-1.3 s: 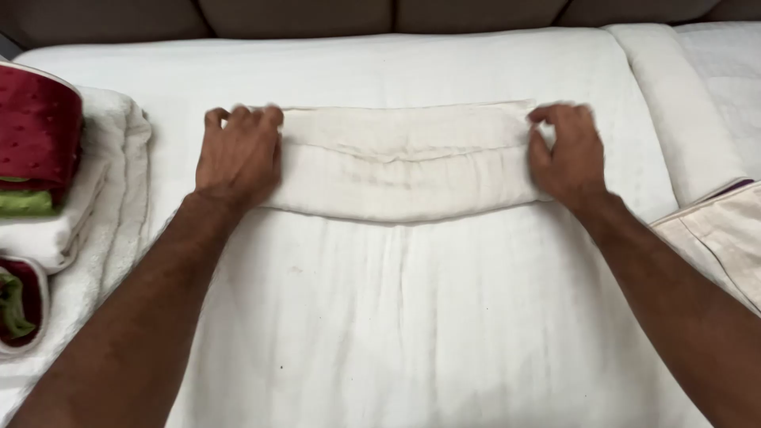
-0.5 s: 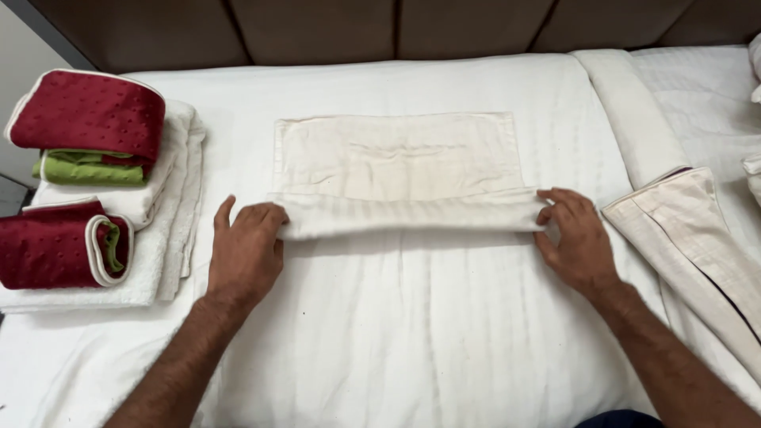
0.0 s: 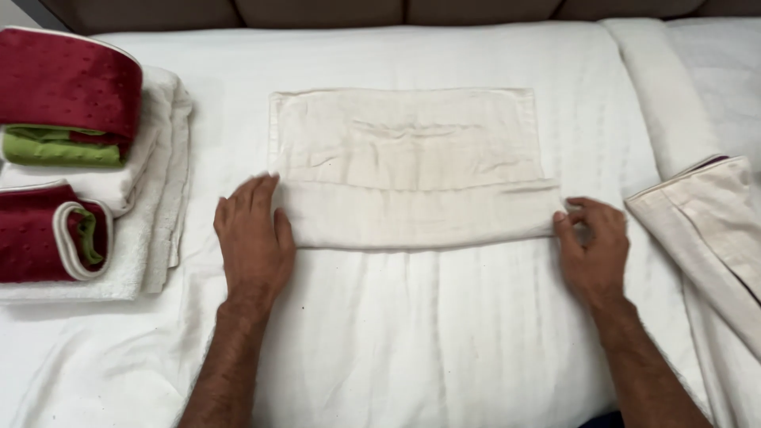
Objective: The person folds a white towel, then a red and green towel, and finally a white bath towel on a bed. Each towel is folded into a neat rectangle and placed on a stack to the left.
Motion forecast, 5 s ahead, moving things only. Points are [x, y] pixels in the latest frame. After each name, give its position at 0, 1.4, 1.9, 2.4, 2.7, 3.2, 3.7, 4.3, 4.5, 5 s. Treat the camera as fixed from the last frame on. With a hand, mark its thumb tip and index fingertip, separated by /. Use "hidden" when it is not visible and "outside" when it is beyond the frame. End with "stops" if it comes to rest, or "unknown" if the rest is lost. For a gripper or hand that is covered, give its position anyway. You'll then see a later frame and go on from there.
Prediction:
cream white towel: [408, 172] [409, 213] [412, 210] [410, 221] [411, 223] [411, 218] [423, 106] [414, 123] [415, 135] [422, 169]
left hand: [277, 214]/[273, 178] [270, 272]/[260, 283] [286, 275]/[272, 262] [254, 283]/[251, 321] [275, 291]/[258, 297] [284, 237]/[271, 244] [269, 41]/[263, 31] [300, 170]/[301, 161] [295, 209]/[295, 195] [319, 251]/[301, 227]
right hand: [560, 217]/[568, 223] [553, 276]/[557, 275] [546, 261]/[549, 229] [582, 281]/[571, 284] [539, 289]/[553, 301] [544, 229]/[552, 235] [603, 38]/[607, 33] [538, 152]/[537, 138] [555, 198]/[553, 185] [541, 244]/[543, 242]

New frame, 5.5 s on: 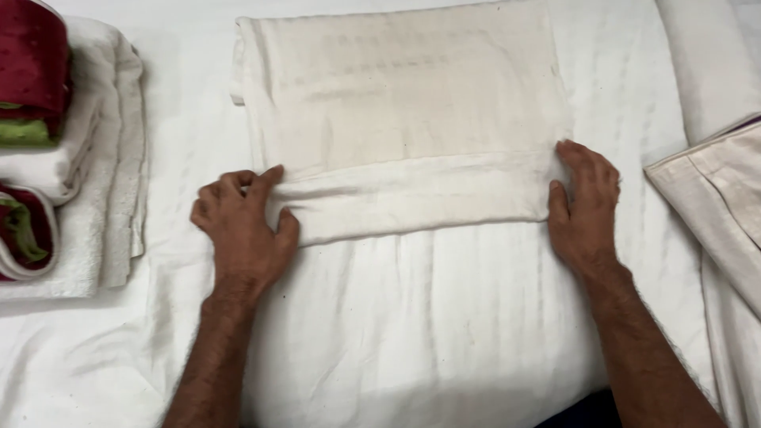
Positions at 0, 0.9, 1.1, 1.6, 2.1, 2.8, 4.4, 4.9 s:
cream white towel: [410, 125] [411, 215] [408, 243] [385, 221] [384, 256] [385, 217] [438, 201] outside
left hand: [286, 217]/[277, 174] [247, 300]/[257, 283] [268, 321]/[273, 307] [266, 291]/[253, 295] [229, 298]/[225, 285] [261, 243]/[238, 239] outside outside
right hand: [556, 187]/[560, 149] [603, 258]/[594, 248] [577, 285]/[561, 271] [562, 257]/[579, 245] [644, 253]/[615, 270] [559, 238]/[560, 222] outside unknown

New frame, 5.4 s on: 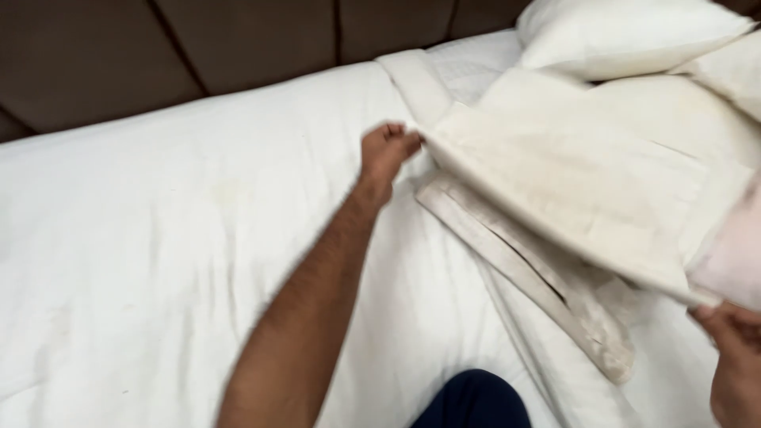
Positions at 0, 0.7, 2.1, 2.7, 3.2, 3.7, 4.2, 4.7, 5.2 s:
cream white towel: [577, 178] [487, 184] stops
red and green cover with cream back: outside outside outside [140, 352] [247, 321] [257, 327] [249, 260] [259, 245] [223, 259]
left hand: [414, 132]/[412, 131] [268, 247]/[265, 259] outside [154, 359]/[136, 323] [275, 344]/[237, 306] [282, 351]/[241, 307] [220, 274]/[206, 246] [237, 264]/[212, 229] [161, 299]/[174, 297]

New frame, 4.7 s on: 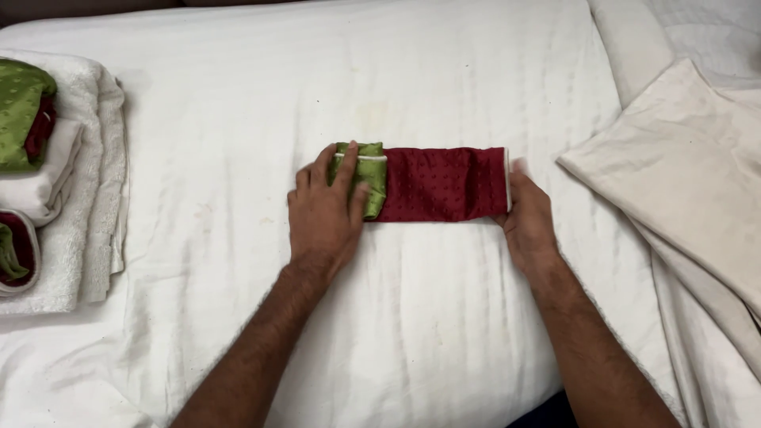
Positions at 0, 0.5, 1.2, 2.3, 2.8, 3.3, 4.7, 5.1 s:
red and green cover with cream back: [416, 184] [378, 190] [368, 199] [366, 197] [365, 194] [366, 160] [383, 232] [382, 235]
left hand: [364, 191]/[348, 144] [281, 206]/[290, 206] [327, 242]/[254, 181] [247, 208]/[216, 194] [244, 202]/[218, 187] [207, 176]/[198, 165] [230, 281]/[249, 240] [229, 266]/[241, 239]
right hand: [514, 168]/[487, 175] [480, 187]/[482, 173] [480, 192]/[489, 179] [501, 185]/[518, 176] [499, 182]/[512, 169] [515, 152]/[521, 149] [528, 262]/[506, 220] [519, 255]/[507, 218]

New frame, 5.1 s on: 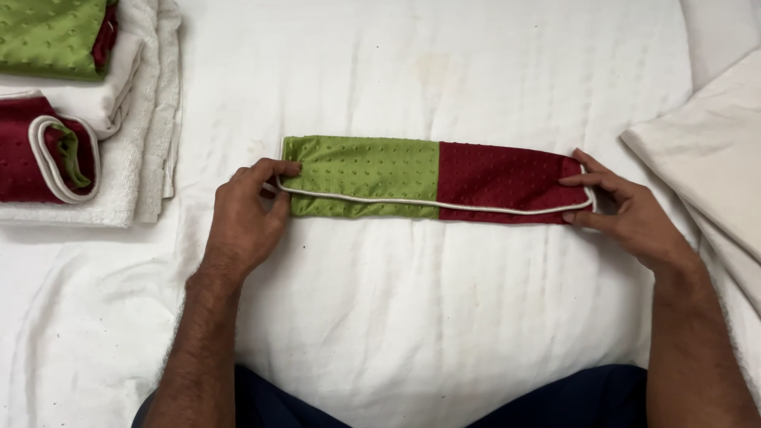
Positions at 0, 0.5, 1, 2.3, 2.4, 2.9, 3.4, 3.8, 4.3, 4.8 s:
red and green cover with cream back: [439, 181] [437, 172] [438, 95] [425, 88] [424, 118] [426, 133] [431, 125] [432, 141] [430, 150] [429, 167]
left hand: [279, 195]/[292, 170] [280, 135]/[278, 131] [281, 15]/[275, 14] [277, 157]/[283, 139] [277, 198]/[285, 180] [289, 190]/[275, 146] [297, 177]/[289, 165] [279, 206]/[275, 193] [302, 234]/[286, 256] [309, 260]/[270, 218]
right hand: [567, 226]/[560, 187] [596, 140]/[596, 140] [580, 40]/[582, 49] [597, 165]/[597, 148] [588, 201]/[589, 184] [561, 213]/[571, 192] [569, 190]/[573, 171] [613, 218]/[610, 209] [557, 237]/[571, 243] [543, 272]/[583, 229]

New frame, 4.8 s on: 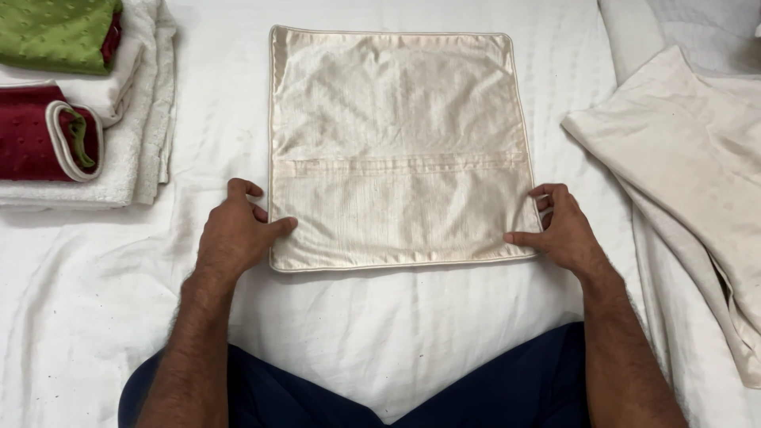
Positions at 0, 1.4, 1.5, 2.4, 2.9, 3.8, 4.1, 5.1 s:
red and green cover with cream back: [400, 149] [401, 143] [400, 141] [398, 77] [396, 94] [393, 113] [390, 117] [393, 121]
left hand: [296, 234]/[260, 199] [278, 108]/[271, 130] [280, 88]/[271, 110] [268, 26]/[267, 42] [270, 85]/[261, 104] [274, 180]/[268, 190] [271, 187]/[258, 195] [257, 130]/[260, 167]
right hand: [505, 238]/[535, 200] [517, 120]/[513, 132] [511, 101]/[507, 115] [511, 56]/[512, 61] [514, 111]/[515, 126] [518, 177]/[524, 164] [516, 181]/[523, 173] [528, 131]/[515, 148]

